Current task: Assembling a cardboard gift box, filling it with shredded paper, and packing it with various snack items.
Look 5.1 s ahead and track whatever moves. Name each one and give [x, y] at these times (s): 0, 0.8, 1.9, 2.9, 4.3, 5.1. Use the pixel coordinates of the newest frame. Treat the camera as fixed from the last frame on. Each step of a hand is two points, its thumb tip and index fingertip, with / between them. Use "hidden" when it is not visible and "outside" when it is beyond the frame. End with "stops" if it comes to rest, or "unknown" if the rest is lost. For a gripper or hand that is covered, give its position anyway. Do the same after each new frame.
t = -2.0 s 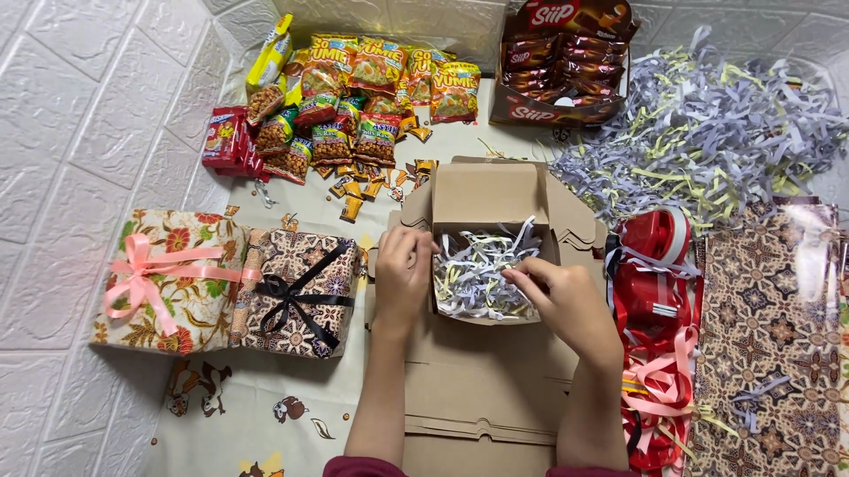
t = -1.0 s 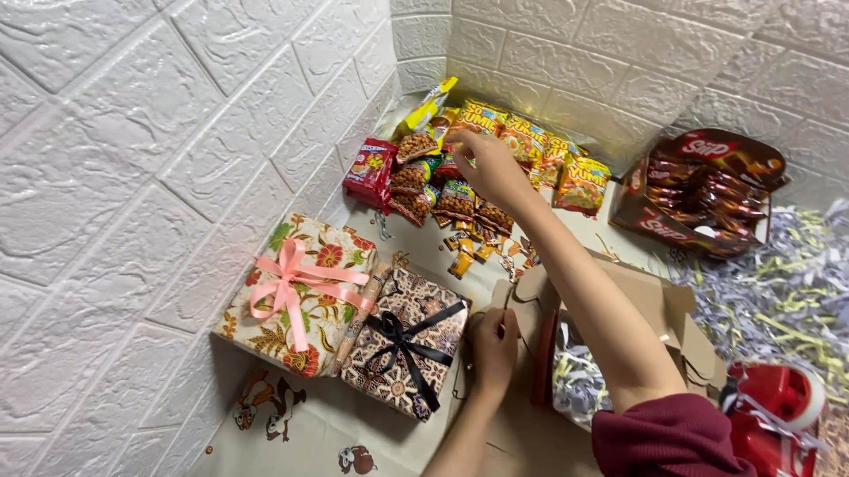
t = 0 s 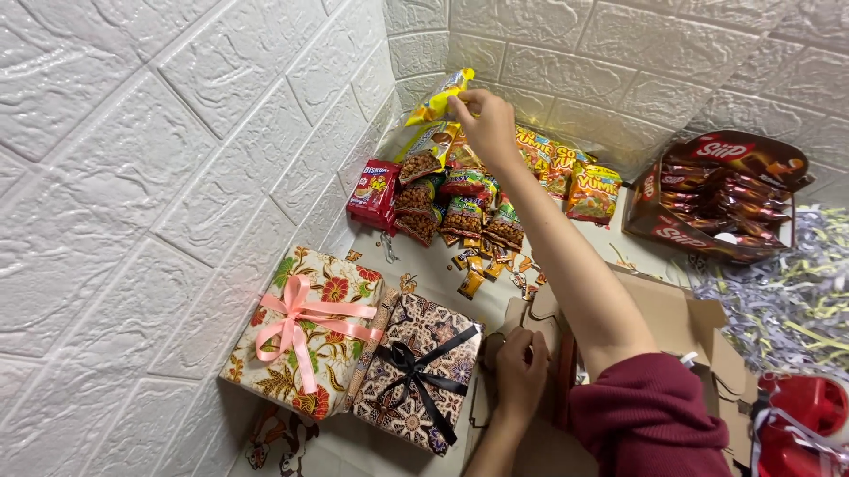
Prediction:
yellow Walens Choco Soes packet: [439, 101] [765, 428] [640, 404] [661, 442] stops
So Yumie snack packet: [593, 193] [593, 193] [593, 193] [593, 193] [594, 192] [734, 391]
left hand: [536, 333]/[542, 360] [552, 348]/[548, 366] [551, 348]/[549, 367] [554, 348]/[551, 368] [556, 339]/[559, 359] [579, 365]/[594, 390]
right hand: [449, 99]/[456, 96] [840, 414]/[837, 376] [612, 402]/[609, 375] [755, 442]/[750, 419] [576, 205]/[629, 188] [705, 459]/outside

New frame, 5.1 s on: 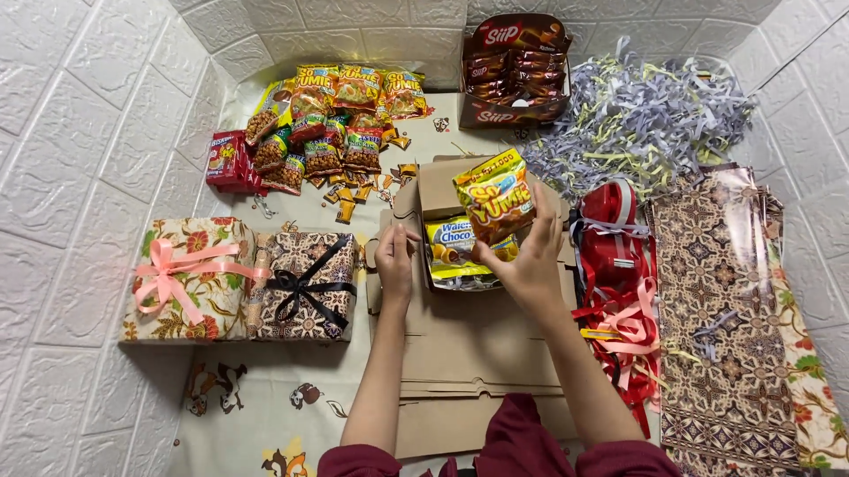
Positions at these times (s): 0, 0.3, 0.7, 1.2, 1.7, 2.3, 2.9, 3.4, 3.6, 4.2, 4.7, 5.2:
So Yumie snack packet: [496, 197] [485, 235] [489, 244] [490, 244] [491, 244] [482, 236] [500, 246] [512, 221] [517, 222] [522, 219] [505, 231] [506, 253]
left hand: [399, 223]/[419, 239] [451, 234]/[437, 222] [446, 235]/[442, 238] [454, 238]/[447, 243] [448, 224]/[448, 231] [470, 253]/[462, 229] [488, 268]/[458, 218] [497, 269]/[487, 271] [496, 267]/[490, 275] [498, 275]/[489, 268] [460, 256]/[456, 257] [475, 270]/[470, 270]
right hand: [480, 247]/[539, 182] [481, 289]/[525, 232] [491, 290]/[527, 241] [493, 289]/[524, 241] [511, 277]/[537, 227] [517, 262]/[520, 260] [527, 238]/[529, 241] [550, 216]/[550, 229] [550, 212]/[549, 228] [558, 198]/[553, 214] [540, 224]/[544, 219] [527, 210]/[518, 202]

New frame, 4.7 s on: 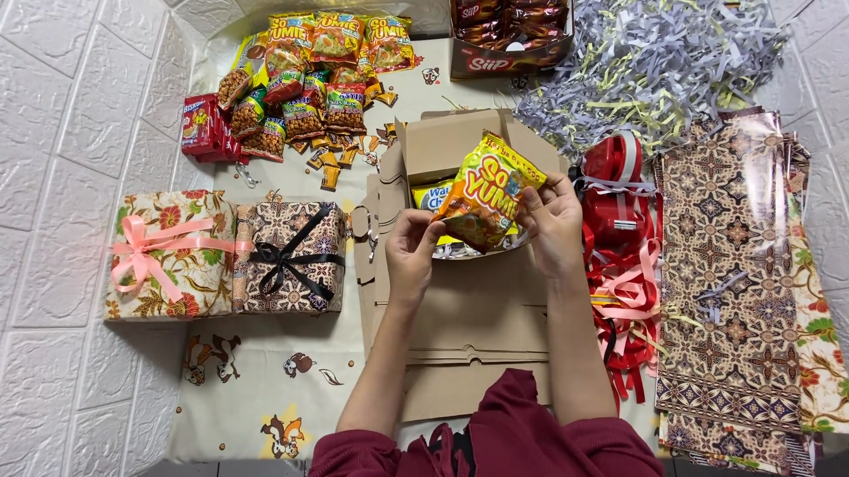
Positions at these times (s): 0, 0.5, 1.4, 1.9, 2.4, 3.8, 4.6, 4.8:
So Yumie snack packet: [487, 193] [482, 220] [464, 182] [456, 211] [446, 218] [438, 223] stops
left hand: [440, 222]/[437, 223] [453, 237]/[448, 237] [414, 214]/[417, 225] [402, 214]/[401, 191] [421, 224]/[404, 189] [416, 225]/[406, 191] stops
right hand: [529, 184]/[534, 178] [510, 170]/[501, 160] [488, 188]/[510, 148] [473, 212]/[488, 164] [449, 228]/[446, 181] [425, 230]/[418, 195] [426, 232]/[419, 201] [433, 240]/[429, 205]

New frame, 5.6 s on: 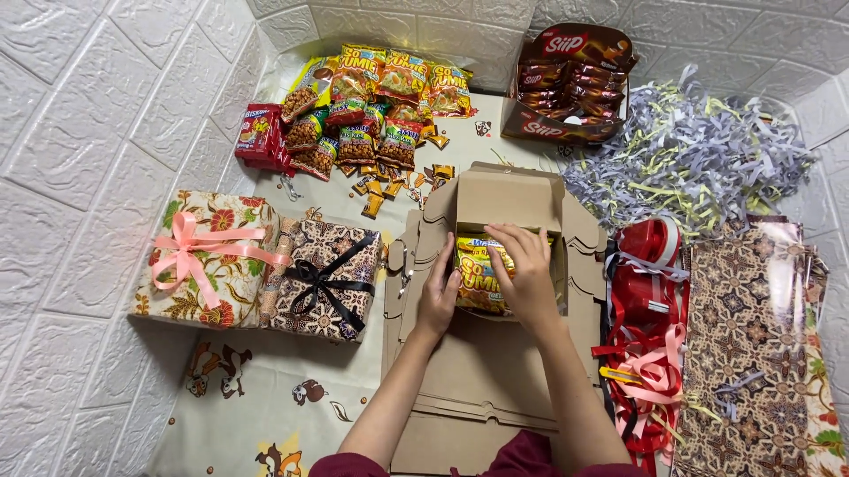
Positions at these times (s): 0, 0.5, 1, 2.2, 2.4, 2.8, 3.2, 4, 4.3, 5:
red and green peanut packet: [399, 143] [399, 143] [402, 145] [526, 281] [525, 289] [524, 287] [525, 288] [525, 288] [525, 290] [538, 290]
right hand: [490, 249]/[486, 228] [375, 140]/[368, 126] [406, 152]/[396, 117] [544, 306]/[537, 253] [547, 313]/[532, 264] [520, 307]/[515, 269] [521, 309]/[517, 273] [516, 315]/[519, 274] [516, 317]/[519, 275] [454, 250]/[442, 229]

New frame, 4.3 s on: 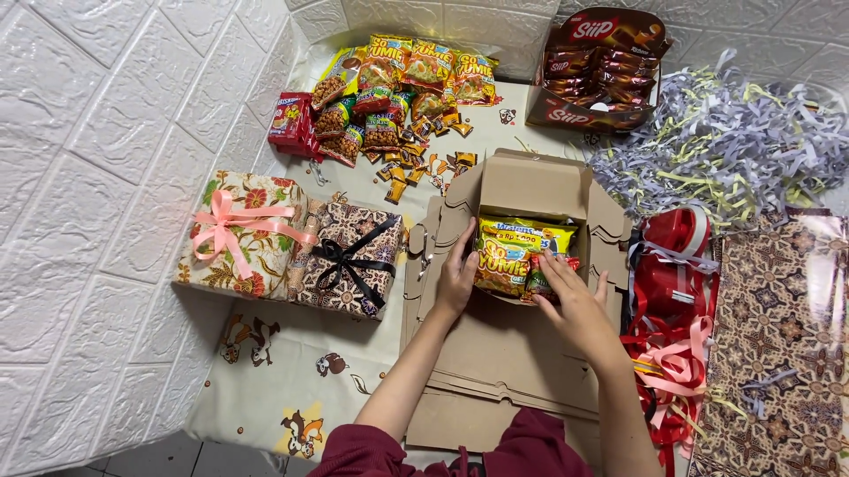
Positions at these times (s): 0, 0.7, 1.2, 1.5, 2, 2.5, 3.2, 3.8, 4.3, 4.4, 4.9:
red Biskuat packet: [289, 117] [289, 117] [289, 117] [289, 117] [284, 113] [497, 162] [626, 249] [589, 229] [565, 247] stops
left hand: [475, 253]/[473, 221] [473, 249]/[472, 220] [461, 238]/[460, 203] [445, 223]/[446, 196] [464, 228]/[470, 210] [479, 241]/[473, 219] [499, 256]/[491, 231] [559, 285]/[556, 263] [559, 287]/[558, 261] [560, 286]/[558, 262] [563, 280]/[559, 244]
right hand: [534, 300]/[538, 259] [473, 230]/[462, 208] [322, 161]/[308, 150] [309, 162]/[293, 149] [303, 152]/[291, 141] [508, 184]/[530, 149] [631, 274]/[700, 240] [597, 237]/[621, 206] [583, 239]/[585, 233] [581, 240]/[583, 238] [577, 246]/[579, 232]

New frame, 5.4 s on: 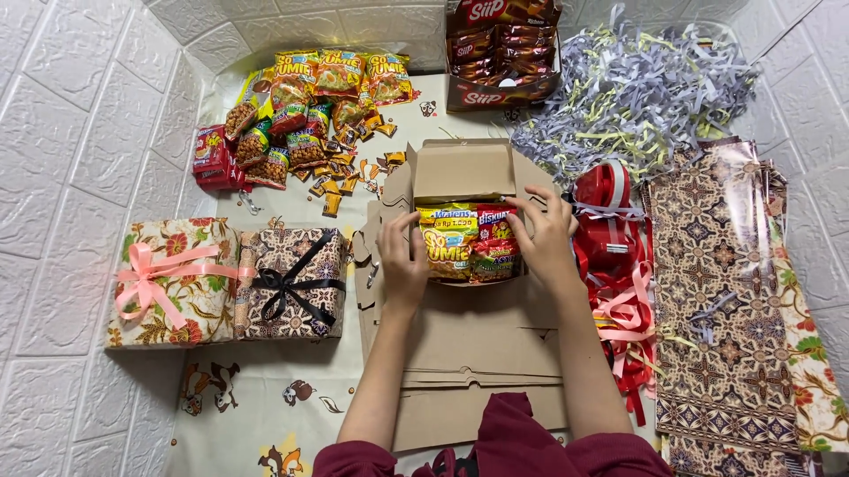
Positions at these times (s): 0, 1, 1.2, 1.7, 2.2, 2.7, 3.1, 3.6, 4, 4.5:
brown Siip snack bar: hidden [528, 57] [526, 57] [501, 78] [521, 194] [518, 213] [491, 210] [456, 223] stops
left hand: [416, 231]/[419, 214] [397, 239]/[395, 228] [396, 241]/[394, 229] [393, 242]/[392, 231] [397, 244]/[401, 234] [450, 228]/[446, 221] [440, 242]/[445, 232] [441, 245]/[447, 229] [444, 245]/[447, 225] [444, 242]/[439, 214]
right hand: [509, 216]/[508, 203] [525, 72]/[515, 59] [521, 71]/[514, 70] [531, 79]/[532, 75] [550, 223]/[554, 216] [544, 235]/[545, 222] [517, 227]/[514, 210] [490, 235]/[471, 226] [487, 224]/[473, 212] [492, 217]/[481, 205]

